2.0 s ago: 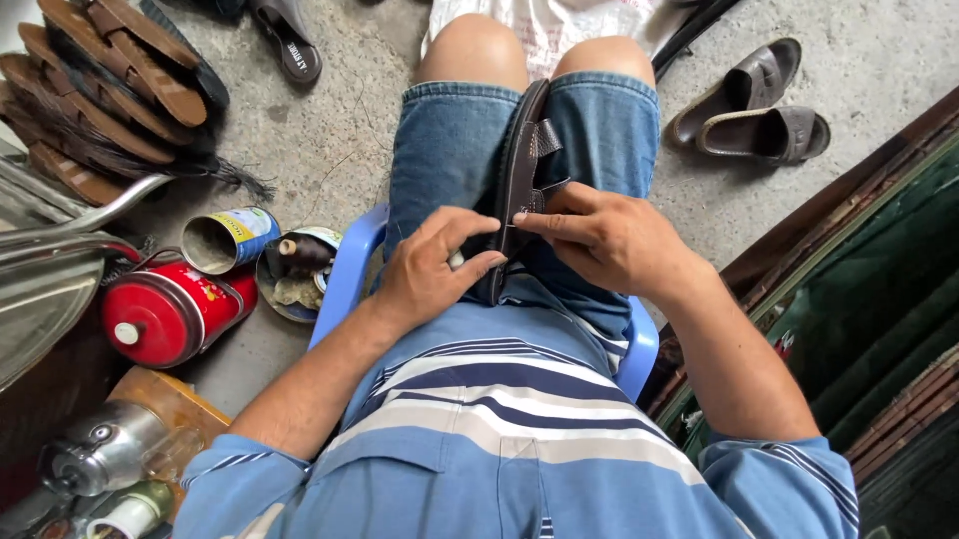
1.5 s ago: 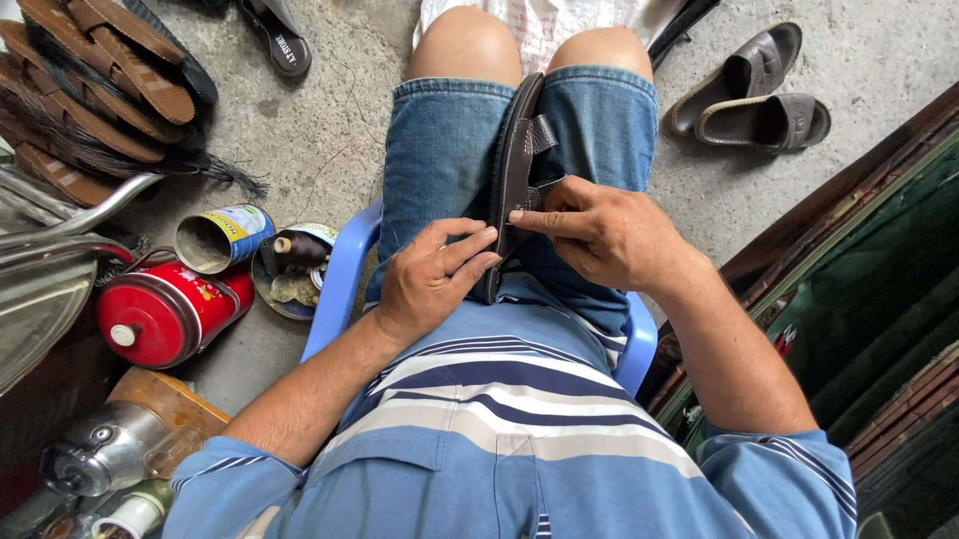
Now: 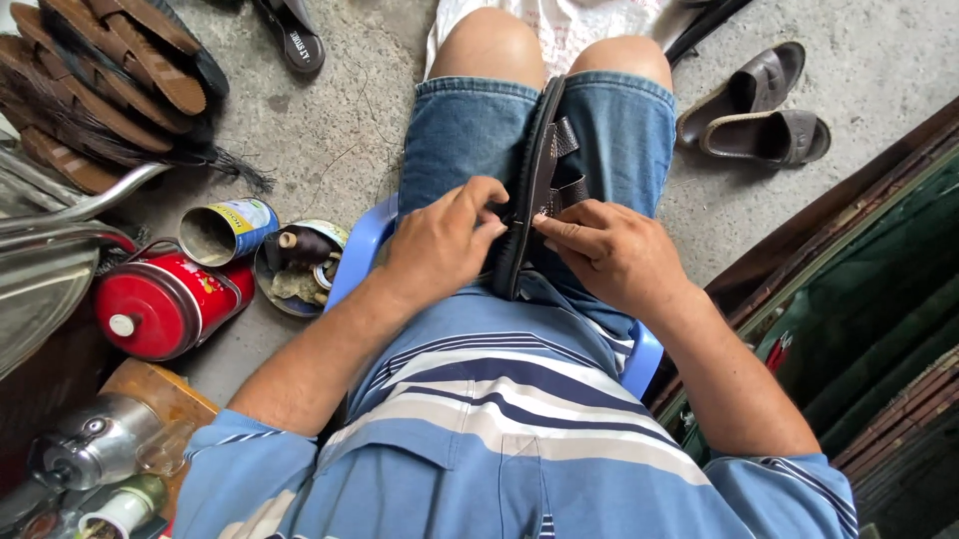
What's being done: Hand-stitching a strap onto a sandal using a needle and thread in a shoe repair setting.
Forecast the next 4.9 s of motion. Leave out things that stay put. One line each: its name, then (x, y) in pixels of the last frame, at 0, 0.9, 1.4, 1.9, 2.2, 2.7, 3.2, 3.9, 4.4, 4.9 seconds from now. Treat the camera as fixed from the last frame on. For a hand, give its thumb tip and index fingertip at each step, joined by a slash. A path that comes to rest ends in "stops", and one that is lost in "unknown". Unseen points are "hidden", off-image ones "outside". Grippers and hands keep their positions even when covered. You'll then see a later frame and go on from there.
stitching awl: hidden hidden (485, 238) (467, 251) (441, 220) (422, 200) (405, 180) (478, 240) stops
left hand: (499, 230)/(504, 199) (537, 236)/(544, 226) (522, 261)/(526, 253) (489, 254)/(497, 220) (477, 279)/(490, 280) (482, 247)/(500, 228) (473, 223)/(475, 198) (513, 252)/(515, 226) (515, 252)/(517, 225) (507, 249)/(517, 242)
right hand: (558, 241)/(535, 223) (550, 244)/(544, 202) (553, 246)/(557, 246) (944, 176)/(900, 211) (557, 242)/(550, 227) (545, 235)/(534, 223) (560, 242)/(526, 219) (568, 239)/(527, 213) (552, 235)/(528, 219) (564, 244)/(534, 222)

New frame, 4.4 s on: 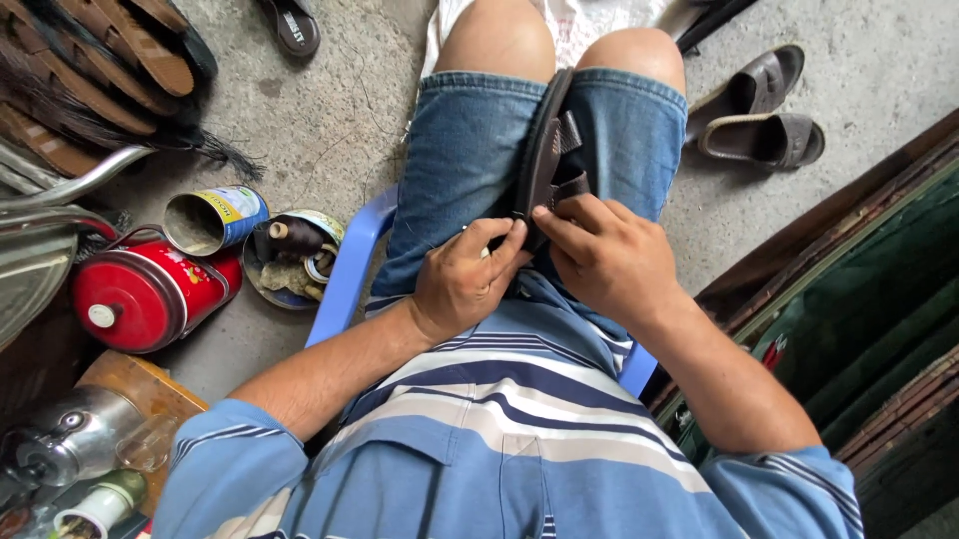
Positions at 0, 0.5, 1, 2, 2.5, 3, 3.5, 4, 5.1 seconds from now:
needle with dark thread: hidden hidden hidden (540, 246) (562, 228) (587, 208) hidden hidden hidden
left hand: (524, 251)/(528, 223) (517, 247)/(528, 241) (506, 237)/(550, 211) (525, 255)/(528, 247) (487, 237)/(498, 217) (525, 266)/(522, 192) (430, 188)/(443, 200) (525, 245)/(525, 205) (526, 243)/(532, 210)
right hand: (562, 234)/(538, 217) (573, 244)/(544, 220) (613, 262)/(571, 218) (547, 256)/(552, 239) (684, 186)/(692, 159) (568, 203)/(561, 195) (577, 250)/(570, 206) (589, 227)/(548, 206) (558, 211)/(544, 202)

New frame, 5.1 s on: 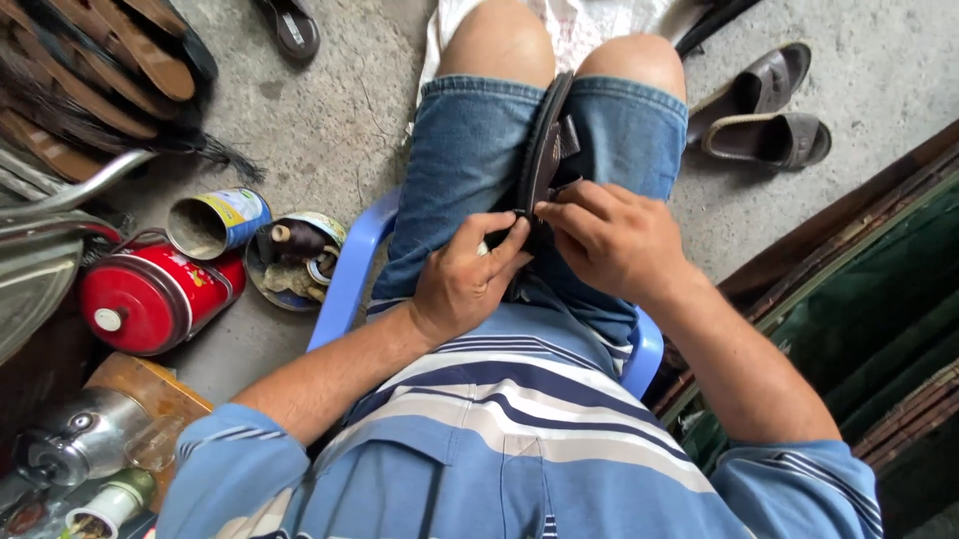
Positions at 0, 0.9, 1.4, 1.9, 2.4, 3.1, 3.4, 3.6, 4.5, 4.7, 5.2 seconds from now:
left hand: (523, 253)/(528, 221) (508, 236)/(545, 200) (556, 240)/(567, 212) (531, 220)/(534, 210) (521, 256)/(525, 249) (478, 281)/(492, 298) (508, 235)/(514, 199) (491, 226)/(502, 213) (526, 246)/(524, 214) stops
right hand: (555, 221)/(541, 213) (565, 236)/(540, 215) (636, 249)/(592, 217) (566, 227)/(563, 191) (560, 248)/(561, 234) (564, 219)/(557, 206) (558, 215)/(553, 202) (564, 222)/(570, 213) (580, 222)/(543, 206) (584, 220)/(543, 205) (573, 216)/(545, 209)

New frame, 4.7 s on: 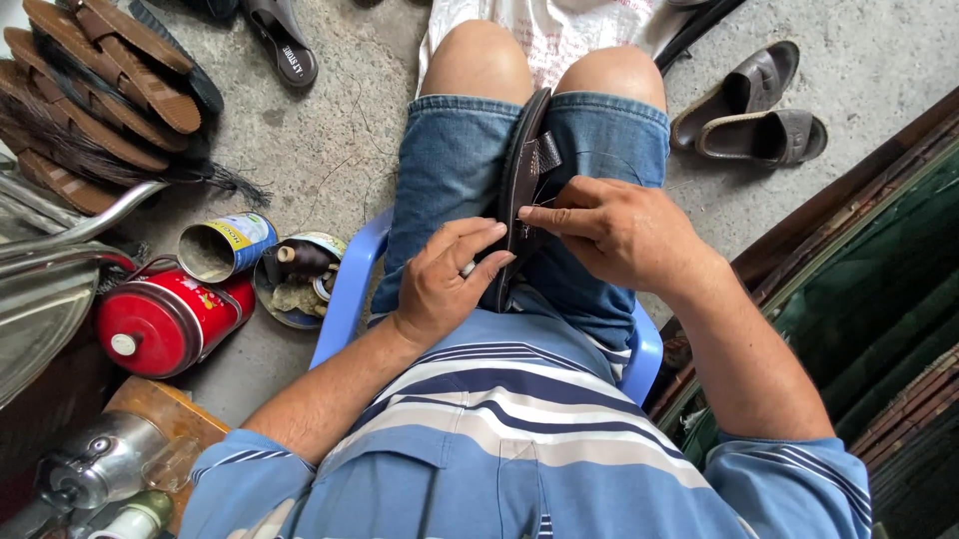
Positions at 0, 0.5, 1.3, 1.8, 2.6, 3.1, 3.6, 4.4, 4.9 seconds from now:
stitching awl: (474, 264) (475, 250) hidden hidden hidden (470, 245) (459, 262) hidden hidden
needle with dark thread: hidden hidden hidden hidden hidden (519, 240) (528, 229) (542, 211) hidden
left hand: (508, 253)/(506, 225) (508, 253)/(510, 225) (453, 261)/(460, 253) (492, 236)/(494, 203) (522, 237)/(528, 225) (506, 262)/(505, 258) (484, 259)/(487, 221) (500, 265)/(486, 198) (356, 182)/(381, 192)
right hand: (564, 227)/(522, 215) (552, 223)/(525, 217) (548, 237)/(521, 225) (539, 235)/(514, 217) (594, 258)/(554, 215) (524, 247)/(537, 240) unknown

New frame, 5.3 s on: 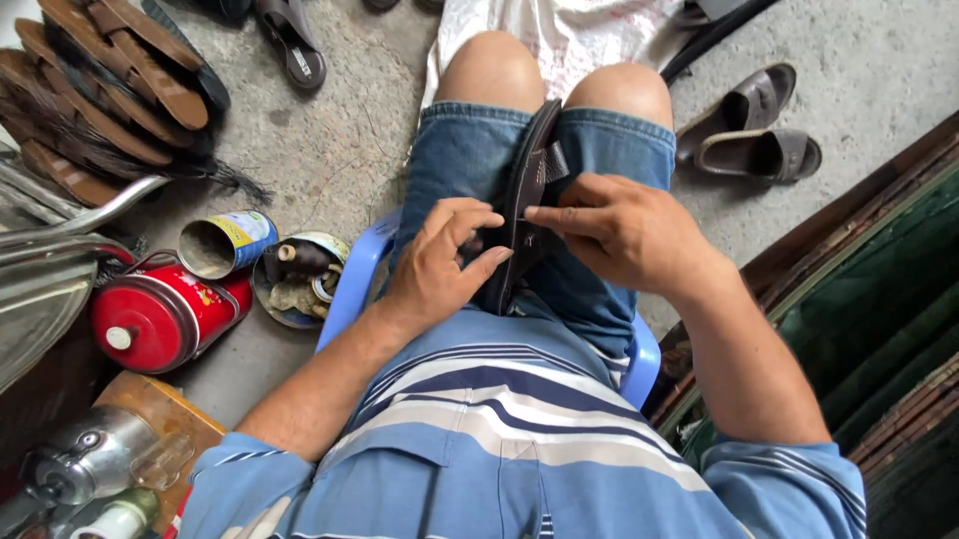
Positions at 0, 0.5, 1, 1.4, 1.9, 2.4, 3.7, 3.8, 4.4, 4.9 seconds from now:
stitching awl: (474, 244) (474, 262) (482, 250) (475, 241) (464, 229) hidden (478, 243) (475, 242) (447, 214) (433, 193)
left hand: (506, 250)/(503, 221) (507, 252)/(510, 224) (513, 259)/(518, 226) (483, 252)/(490, 241) (501, 227)/(509, 208) (518, 242)/(541, 203) (513, 264)/(518, 258) (510, 264)/(514, 257) (473, 286)/(495, 292) (486, 240)/(504, 219)
right hand: (564, 230)/(531, 218) (571, 231)/(528, 216) (555, 223)/(530, 218) (559, 237)/(540, 230) (561, 239)/(534, 221) (635, 244)/(599, 205) (574, 239)/(566, 225) (694, 191)/(670, 182) (567, 207)/(562, 199) (558, 205)/(555, 203)

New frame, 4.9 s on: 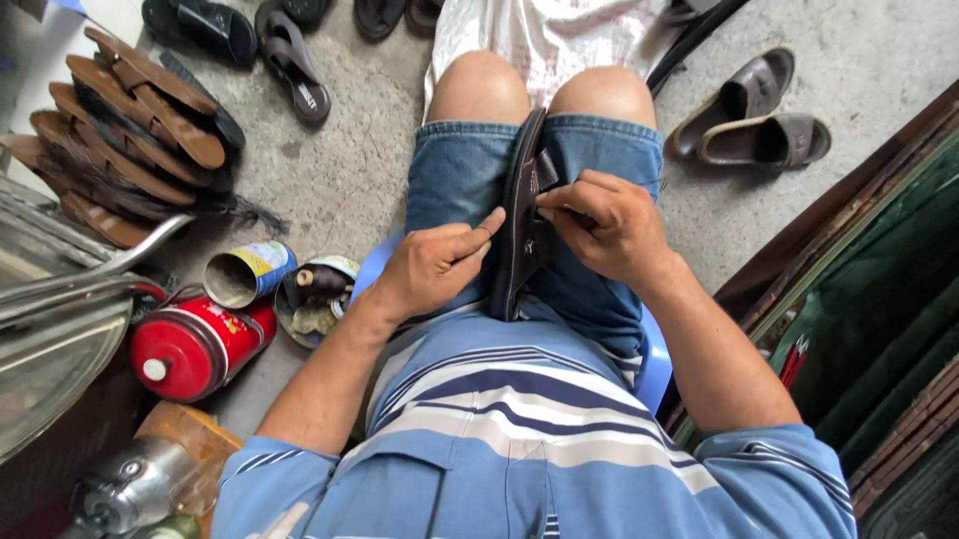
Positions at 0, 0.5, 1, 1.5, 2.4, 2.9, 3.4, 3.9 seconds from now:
stitching awl: (427, 208) (416, 192) (482, 261) (484, 250) hidden hidden hidden (487, 242)
needle with dark thread: (550, 208) hidden hidden hidden hidden hidden hidden (538, 236)
left hand: (484, 249)/(500, 228) (482, 231)/(480, 213) (516, 253)/(505, 224) (516, 258)/(516, 230) (499, 238)/(505, 223) (511, 249)/(535, 212) (541, 235)/(547, 221) (520, 234)/(524, 225)
right hand: (549, 209)/(546, 208) (559, 231)/(528, 214) (569, 229)/(525, 213) (562, 226)/(535, 221) (558, 239)/(529, 223) (636, 241)/(595, 204) (579, 254)/(566, 202) (553, 235)/(549, 241)

